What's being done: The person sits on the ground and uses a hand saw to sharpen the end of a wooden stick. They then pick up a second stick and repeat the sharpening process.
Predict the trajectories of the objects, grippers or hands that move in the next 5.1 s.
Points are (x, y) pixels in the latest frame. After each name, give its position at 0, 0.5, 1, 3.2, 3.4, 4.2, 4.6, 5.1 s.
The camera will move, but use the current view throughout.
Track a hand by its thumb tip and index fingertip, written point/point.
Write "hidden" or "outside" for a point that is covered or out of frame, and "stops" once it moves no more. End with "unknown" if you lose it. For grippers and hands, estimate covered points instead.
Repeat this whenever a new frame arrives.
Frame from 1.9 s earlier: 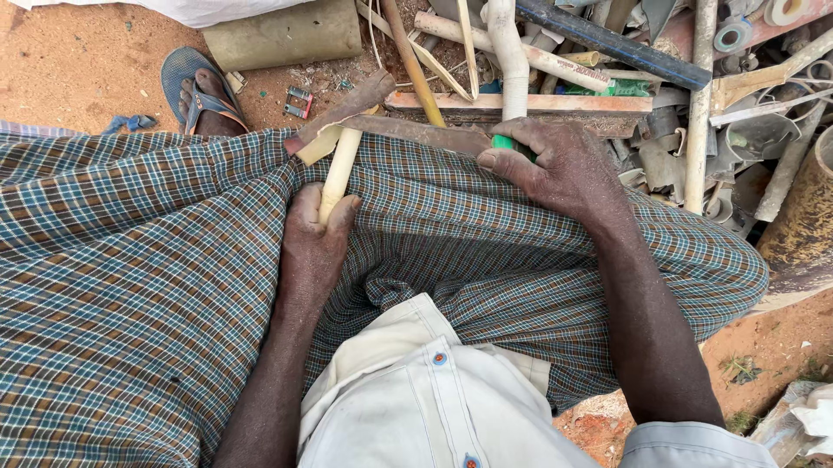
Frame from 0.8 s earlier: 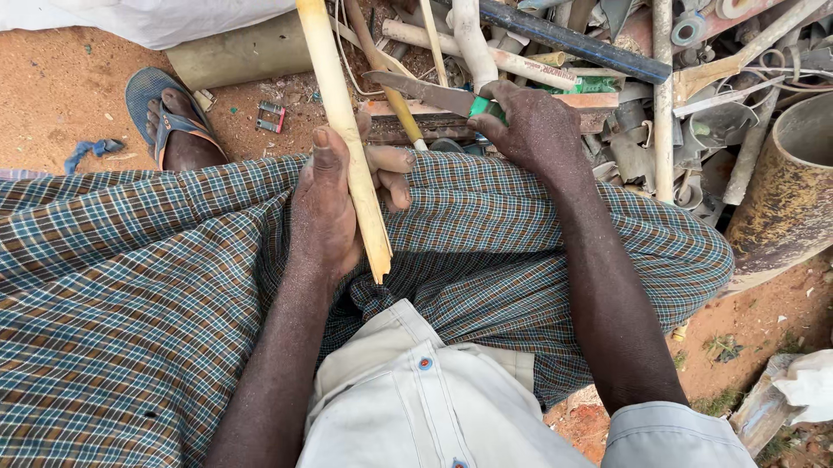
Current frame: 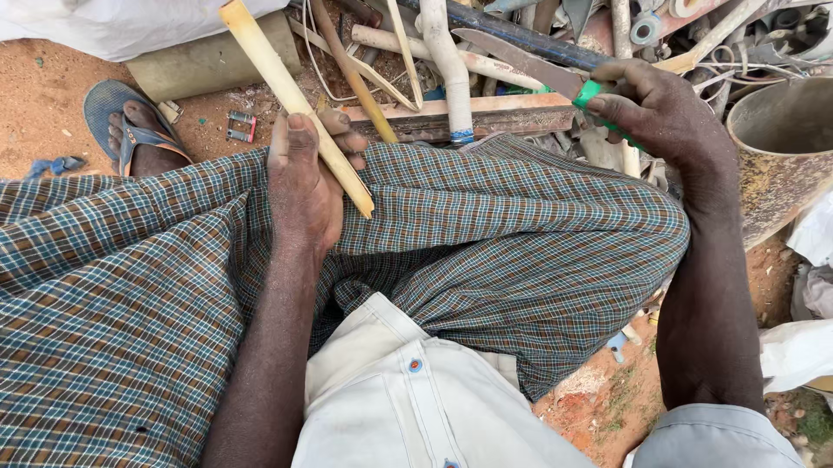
green-handled saw knife: (544, 73) hidden hidden (453, 191) (453, 191) (453, 191) hidden hidden
short cream pipe: (297, 107) (312, 122) (288, 146) hidden hidden hidden hidden hidden
beige pipe offcut: hidden hidden hidden (508, 265) (506, 269) (526, 265) (526, 265) hidden
left hand: (286, 117)/(316, 112) (329, 138)/(328, 117) (301, 158)/(287, 138) unknown
right hand: (593, 103)/(593, 84) (535, 216)/(528, 215) (506, 206)/(493, 204) (489, 268)/(510, 262) (486, 267)/(509, 258) (475, 154)/(472, 160) (469, 175)/(480, 172) (518, 187)/(536, 172)

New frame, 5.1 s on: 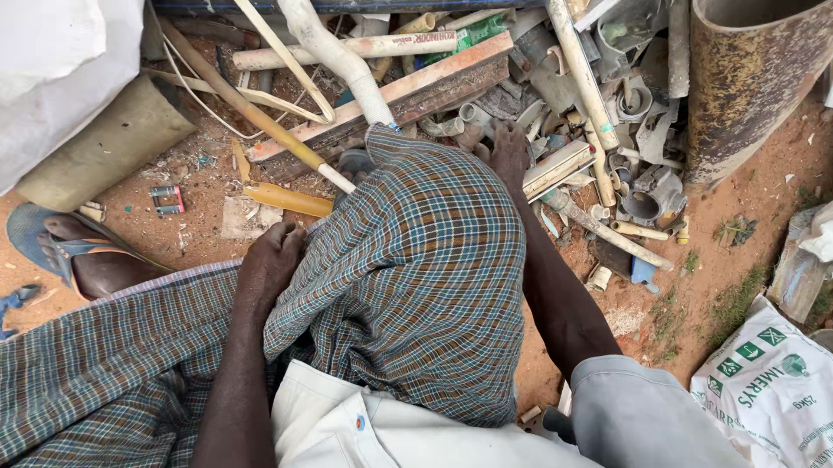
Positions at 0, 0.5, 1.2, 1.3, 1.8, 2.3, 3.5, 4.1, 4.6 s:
large open white sack: (59, 72) (59, 72) (27, 70) (2, 81) outside outside outside outside outside
grey pipe junction with brown plug: hidden hidden (501, 48) (452, 20) outside (262, 58) hidden hidden hidden
left hand: (296, 232)/(294, 228) (201, 142)/(187, 133) (99, 119)/(110, 117) (118, 120)/(140, 120) (128, 96)/(169, 107) (213, 85)/(183, 68) (37, 97)/(104, 92) outside (10, 129)/(37, 121)
right hand: (478, 148)/(494, 124) (494, 192)/(500, 185) (528, 72)/(509, 72) (492, 34)/(481, 24) outside (297, 40)/(284, 7) unknown

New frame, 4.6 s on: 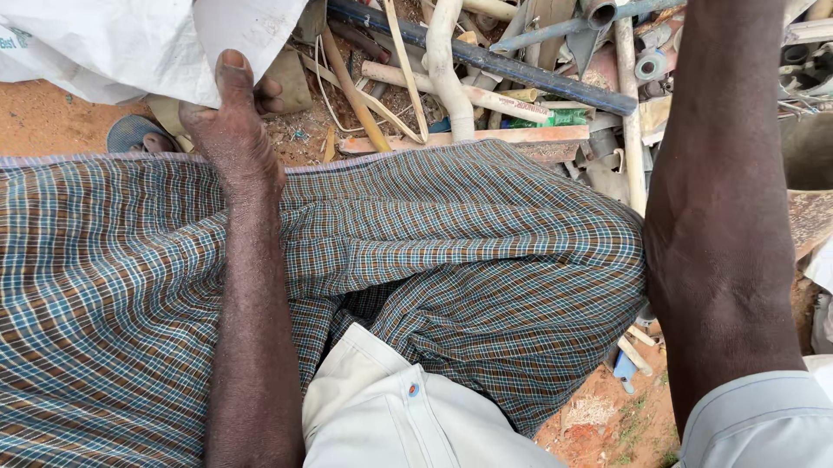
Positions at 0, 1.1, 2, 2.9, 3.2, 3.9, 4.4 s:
large open white sack: (137, 45) (132, 51) (90, 56) (27, 47) (119, 57) (192, 4) (192, 4)
wavy white pipe: (446, 75) (446, 75) (515, 84) hidden hidden hidden hidden
left hand: (235, 65)/(241, 67) (239, 60)/(252, 63) (214, 55)/(219, 50) (95, 16)/(117, 10) (213, 42)/(231, 39) (331, 113)/(328, 118) (373, 173)/(369, 174)
right hand: (505, 46)/(513, 47) (478, 117)/(491, 93) (571, 167)/(588, 120) unknown

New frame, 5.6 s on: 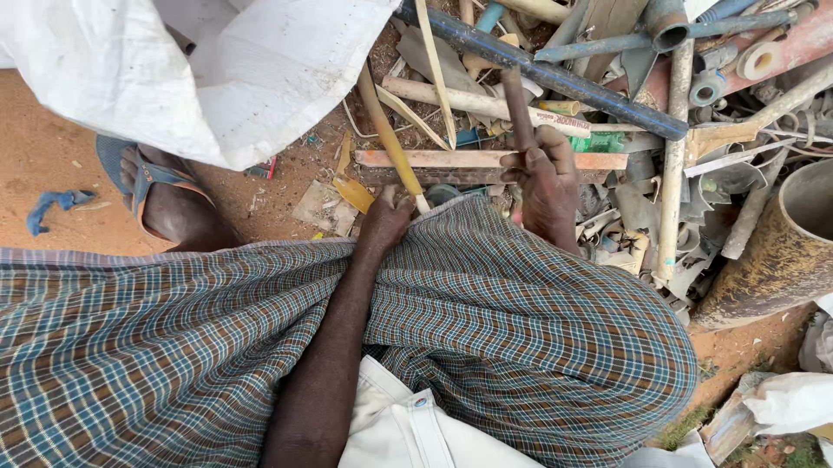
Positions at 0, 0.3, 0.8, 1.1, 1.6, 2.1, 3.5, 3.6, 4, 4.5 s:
yellow hose with white pipe end: (385, 133) (385, 133) (385, 133) (385, 133) (497, 154) (589, 127) (503, 11) (488, 7) outside (505, 80)
left hand: (410, 199)/(396, 188) (410, 199)/(402, 190) (418, 205)/(409, 197) (436, 214)/(425, 209) (453, 181)/(442, 166) (476, 160)/(459, 131) (490, 49)/(560, 115) (465, 30)/(541, 121) (207, 34)/(326, 13) (516, 162)/(495, 68)
right hand: (534, 151)/(534, 132) (471, 30)/(462, 32) (468, 196)/(465, 201) (507, 212)/(508, 202) (614, 236)/(620, 203) (639, 268)/(654, 247) (508, 192)/(521, 165) (477, 181)/(488, 157) (504, 204)/(508, 161) (674, 211)/(685, 178)

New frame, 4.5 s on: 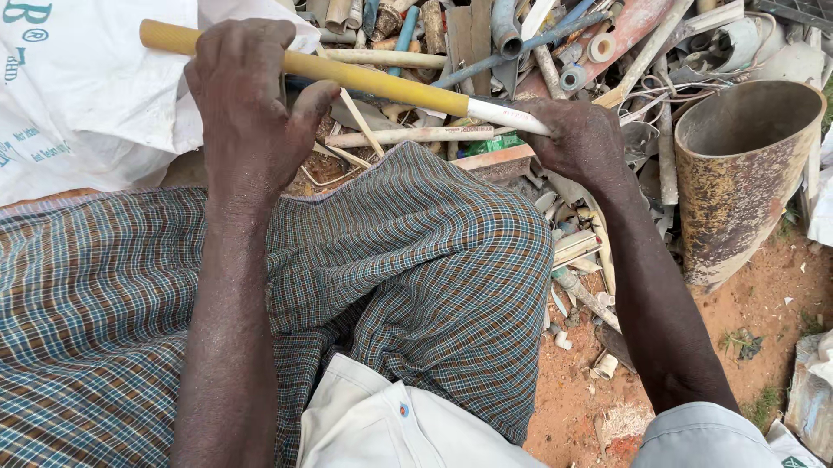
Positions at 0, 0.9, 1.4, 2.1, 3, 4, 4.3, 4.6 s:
yellow hose with white pipe end: (345, 75) (431, 57) outside (351, 44) (436, 98) (461, 81) (341, 84) (304, 121)
left hand: (339, 98)/(292, 43) (374, 96)/(370, 99) (406, 36)/(408, 44) (373, 115)/(330, 77) (448, 43)/(453, 73) (425, 35)/(425, 47) (365, 115)/(369, 108) (329, 186)/(334, 180)
right hand: (523, 134)/(515, 108) (545, 181)/(550, 163) (458, 165)/(436, 169) (477, 182)/(468, 168) (471, 221)/(458, 204) (459, 127)/(450, 111) (404, 176)/(393, 167) (386, 249)/(382, 242)

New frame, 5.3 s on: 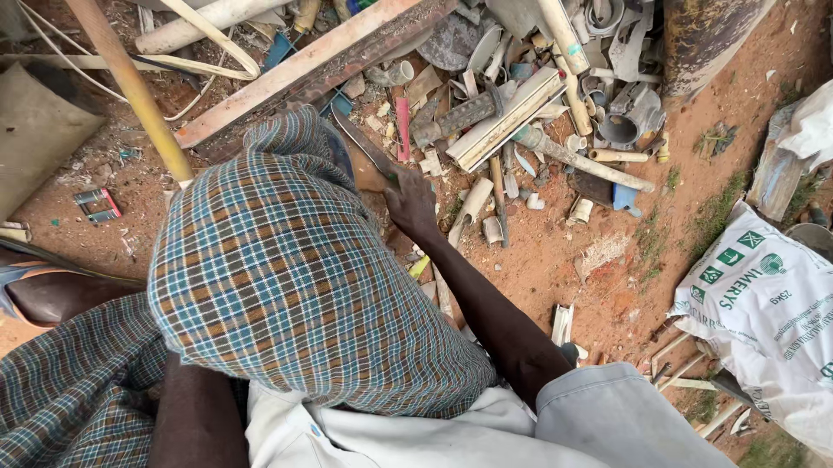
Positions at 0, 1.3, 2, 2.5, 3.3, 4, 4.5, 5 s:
green-handled saw knife: (370, 147) (542, 54) outside (145, 162) (130, 199) (122, 221) (106, 204) (118, 224)
yellow hose with white pipe end: (124, 75) outside (16, 105) (155, 200) (100, 176) (90, 198) (73, 189) (86, 196)
left hand: (185, 217)/(192, 211) (45, 146)/(59, 112) (125, 230)/(153, 217) (178, 243)/(200, 235) (156, 257)/(187, 242) (182, 276)/(199, 258) (172, 269)/(188, 251) (182, 272)/(186, 249)
right hand: (383, 189)/(388, 172) (514, 113)/(514, 83) outside (228, 196)/(198, 155) (228, 214)/(180, 178) (219, 220)/(160, 192) (192, 205)/(156, 174) (206, 235)/(164, 198)

